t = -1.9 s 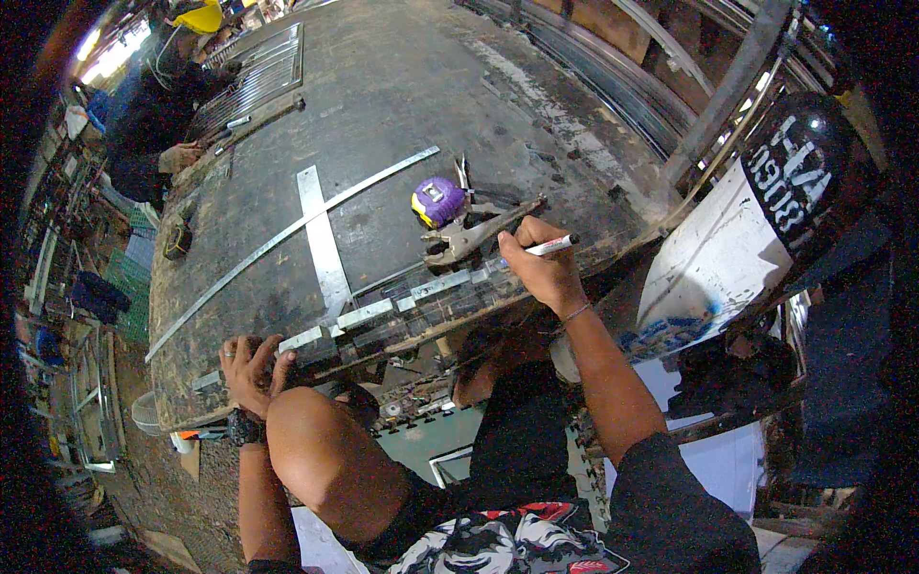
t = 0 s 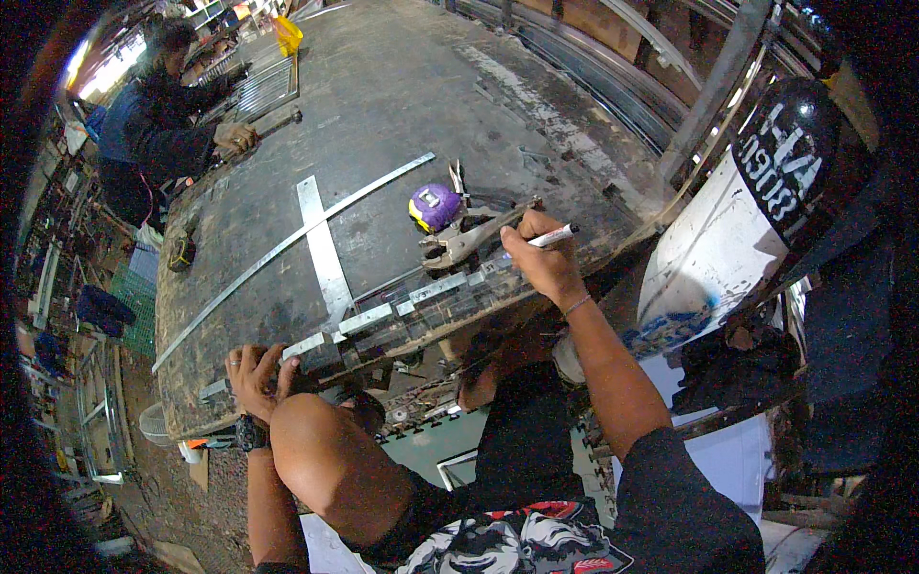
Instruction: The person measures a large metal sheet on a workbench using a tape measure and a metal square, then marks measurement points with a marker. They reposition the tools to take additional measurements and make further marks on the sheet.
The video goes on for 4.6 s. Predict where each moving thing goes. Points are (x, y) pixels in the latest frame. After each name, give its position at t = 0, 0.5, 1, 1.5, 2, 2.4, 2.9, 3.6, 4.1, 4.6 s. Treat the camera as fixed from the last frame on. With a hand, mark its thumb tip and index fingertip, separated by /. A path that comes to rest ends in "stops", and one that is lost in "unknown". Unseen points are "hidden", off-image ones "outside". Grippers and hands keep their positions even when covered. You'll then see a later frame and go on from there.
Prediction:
white marker pen: (543, 241) (540, 237) (541, 236) (540, 237) (547, 231) (544, 238) (436, 310) (536, 102) (493, 102) (456, 99)
zigzag bent metal strip: (366, 317) (367, 314) (367, 314) (366, 313) (367, 313) (335, 327) (314, 320) (522, 78) (528, 102) (487, 89)
left hand: (292, 360)/(276, 348) (292, 355)/(278, 343) (291, 354)/(277, 343) (292, 355)/(277, 343) (292, 357)/(276, 344) (315, 350)/(298, 337) (295, 347)/(277, 329) (377, 409)/(372, 377) (379, 381)/(375, 355) (392, 382)/(392, 353)
right hand: (502, 231)/(528, 249) (501, 227)/(528, 245) (501, 226)/(528, 245) (500, 229)/(525, 246) (509, 230)/(526, 239) (507, 224)/(497, 210) (403, 305)/(387, 284) (540, 101)/(541, 89) (507, 95)/(512, 89) (467, 92)/(473, 80)

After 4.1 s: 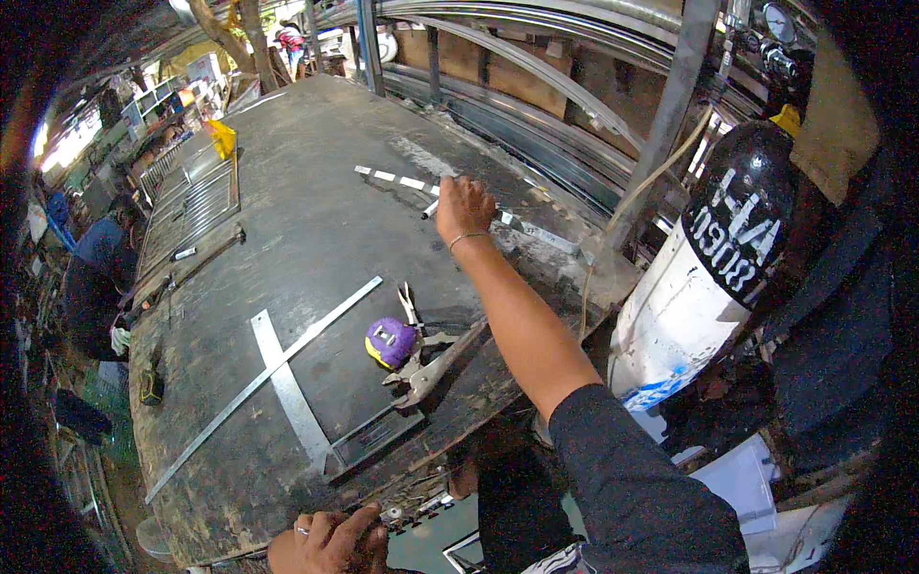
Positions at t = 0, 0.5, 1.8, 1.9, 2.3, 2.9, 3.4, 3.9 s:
white marker pen: (432, 210) (395, 223) (523, 223) (527, 222) (497, 356) (485, 341) (489, 338) (508, 302)
zigzag bent metal strip: (467, 204) (425, 207) hidden hidden hidden hidden hidden hidden
left hand: (380, 533)/(370, 511) (392, 533)/(385, 511) (394, 536)/(383, 518) (392, 533)/(385, 511) (389, 558)/(392, 514) (458, 465)/(459, 462) (456, 464)/(460, 448) (443, 513)/(436, 494)
right hand: (445, 200)/(449, 192) (405, 213)/(410, 199) (518, 225)/(522, 212) (519, 222)/(525, 210) (486, 336)/(490, 318) (479, 328)/(484, 307) (482, 326)/(486, 308) (493, 297)/(499, 277)

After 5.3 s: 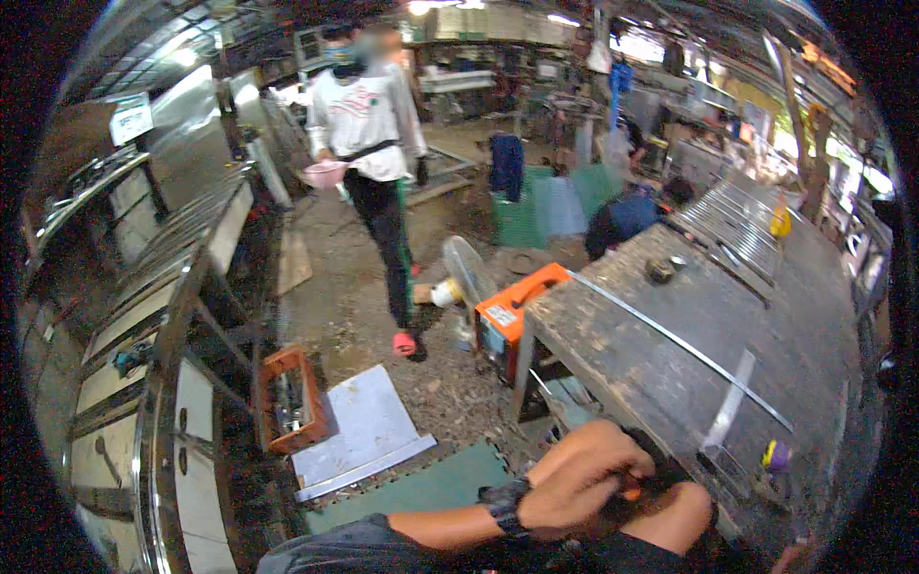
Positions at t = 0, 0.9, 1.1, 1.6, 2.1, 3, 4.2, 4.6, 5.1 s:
white marker pen: hidden (735, 481) (701, 471) (678, 471) (670, 470) (719, 468) (751, 492) (735, 491) (720, 488)
zigzag bent metal strip: hidden (621, 377) (613, 375) (602, 379) (594, 375) (642, 389) (720, 413) stops
left hand: (611, 476)/(643, 468) (520, 337)/(526, 333) (514, 308)/(516, 301) (527, 308)/(525, 298) (533, 308)/(529, 297) (520, 329)/(513, 310) (698, 449)/(702, 443) (703, 463)/(711, 452) (692, 485)/(707, 465)
right hand: (809, 522)/(821, 522) (727, 465)/(739, 451) (692, 455)/(702, 442) (675, 454)/(682, 438) (665, 456)/(675, 436) (712, 450)/(726, 437) (746, 466)/(744, 458) (729, 466)/(725, 467) (733, 465)/(721, 430)

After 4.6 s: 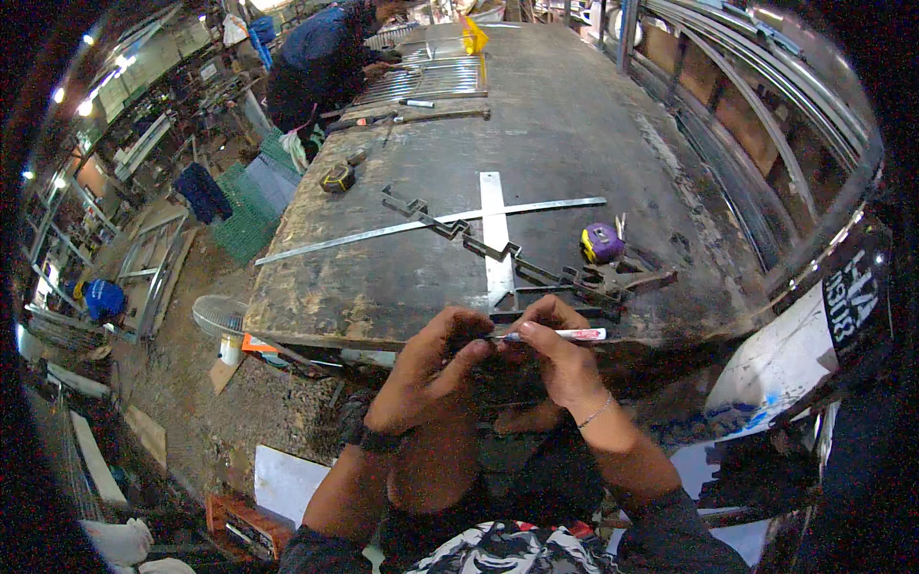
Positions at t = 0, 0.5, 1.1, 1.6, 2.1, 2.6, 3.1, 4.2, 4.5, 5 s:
white marker pen: (560, 336) (532, 353) (578, 336) (629, 258) (593, 238) hidden hidden (716, 310) (572, 471) (531, 453)
purple and yellow tape measure: (602, 243) (602, 243) (602, 243) (602, 243) (598, 241) (710, 245) (732, 277) (717, 295) (543, 425) (400, 413)
left hand: (481, 347)/(483, 328) (491, 377)/(489, 346) (504, 377)/(513, 312) (362, 337)/(329, 311) (390, 336)/(390, 314) (417, 489)/(416, 453) (411, 512)/(405, 478) (527, 551)/(534, 406) (530, 433)/(525, 393) (439, 419)/(428, 379)
right hand: (524, 322)/(524, 321) (515, 329)/(478, 295) (554, 307)/(514, 308) (619, 252)/(623, 227) (586, 258)/(613, 228) (708, 240)/(699, 236) (726, 275)/(721, 271) (708, 292)/(702, 279) (518, 446)/(584, 399) (472, 424)/(457, 361)

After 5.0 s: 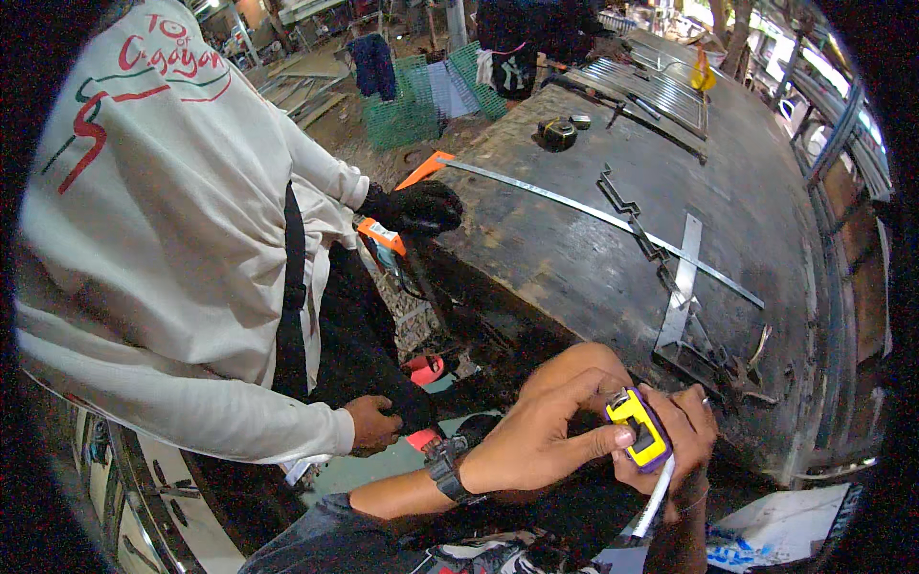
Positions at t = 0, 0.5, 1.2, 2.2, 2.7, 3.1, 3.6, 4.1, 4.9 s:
white marker pen: (655, 497) (661, 398) (644, 363) (640, 363) (647, 394) (686, 436) (696, 463) (698, 469) (687, 528)
zigzag bent metal strip: (665, 280) (665, 280) (665, 280) (665, 280) (665, 280) (659, 286) (665, 253) (678, 233) (680, 224)
purple and yellow tape measure: (639, 429) (614, 324) (612, 330) (606, 329) (645, 344) (705, 387) (727, 416) (730, 417) (716, 486)
long flat metal strip: (615, 221) (615, 221) (615, 221) (615, 221) (615, 221) (615, 221) (615, 221) (615, 221) (710, 174)
left hand: (627, 438)/(627, 394) (500, 293)/(492, 282) (380, 233)/(376, 232) (383, 237)/(381, 231) (476, 214)/(473, 206) (627, 244)/(638, 226) (667, 249)/(676, 249) (681, 238)/(689, 221) (741, 200)/(761, 195)
right hand: (613, 446)/(647, 387) (627, 378)/(635, 315) (620, 360)/(624, 320) (609, 363)/(614, 326) (622, 371)/(639, 337) (667, 397)/(685, 385) (690, 420)/(704, 420) (692, 426)/(705, 419) (692, 487)/(700, 482)

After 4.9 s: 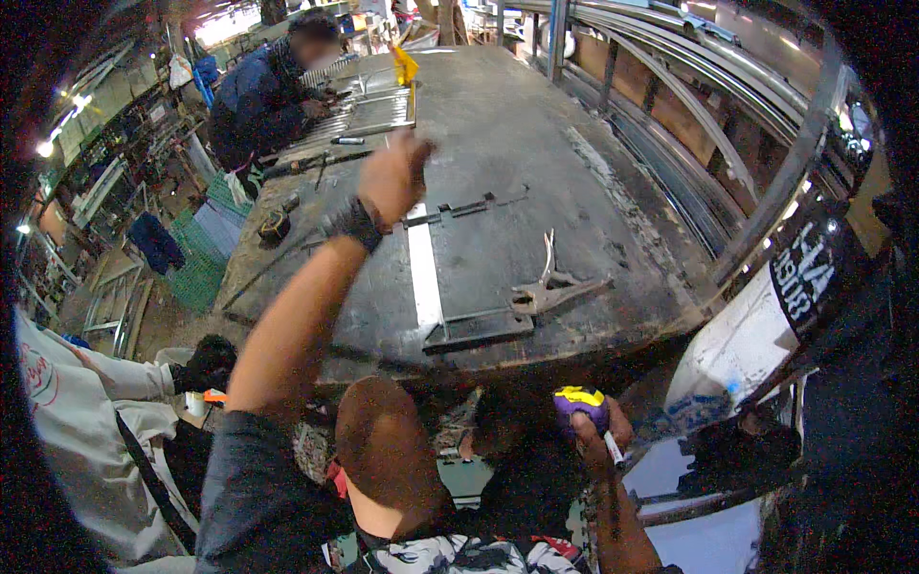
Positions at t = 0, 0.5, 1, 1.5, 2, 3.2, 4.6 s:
white marker pen: (613, 448) (624, 464) (616, 456) (577, 378) (500, 378) (567, 345) (557, 342)
purple and yellow tape measure: (580, 409) (582, 415) (572, 413) (517, 347) (442, 351) (523, 337) (526, 336)
long flat metal strip: (391, 165) (402, 246) (414, 315) (423, 353) (431, 361) stops
left hand: (414, 167)/(429, 146) outside (317, 318)/(319, 315) (350, 368)/(358, 369) (348, 377)/(360, 390) (248, 388)/(255, 390) (288, 378)/(295, 387)
right hand: (577, 418)/(590, 403) (582, 426)/(589, 398) (575, 426)/(580, 403) (512, 360)/(519, 330) (436, 365)/(443, 340) (556, 354)/(546, 319) (531, 356)/(535, 319)

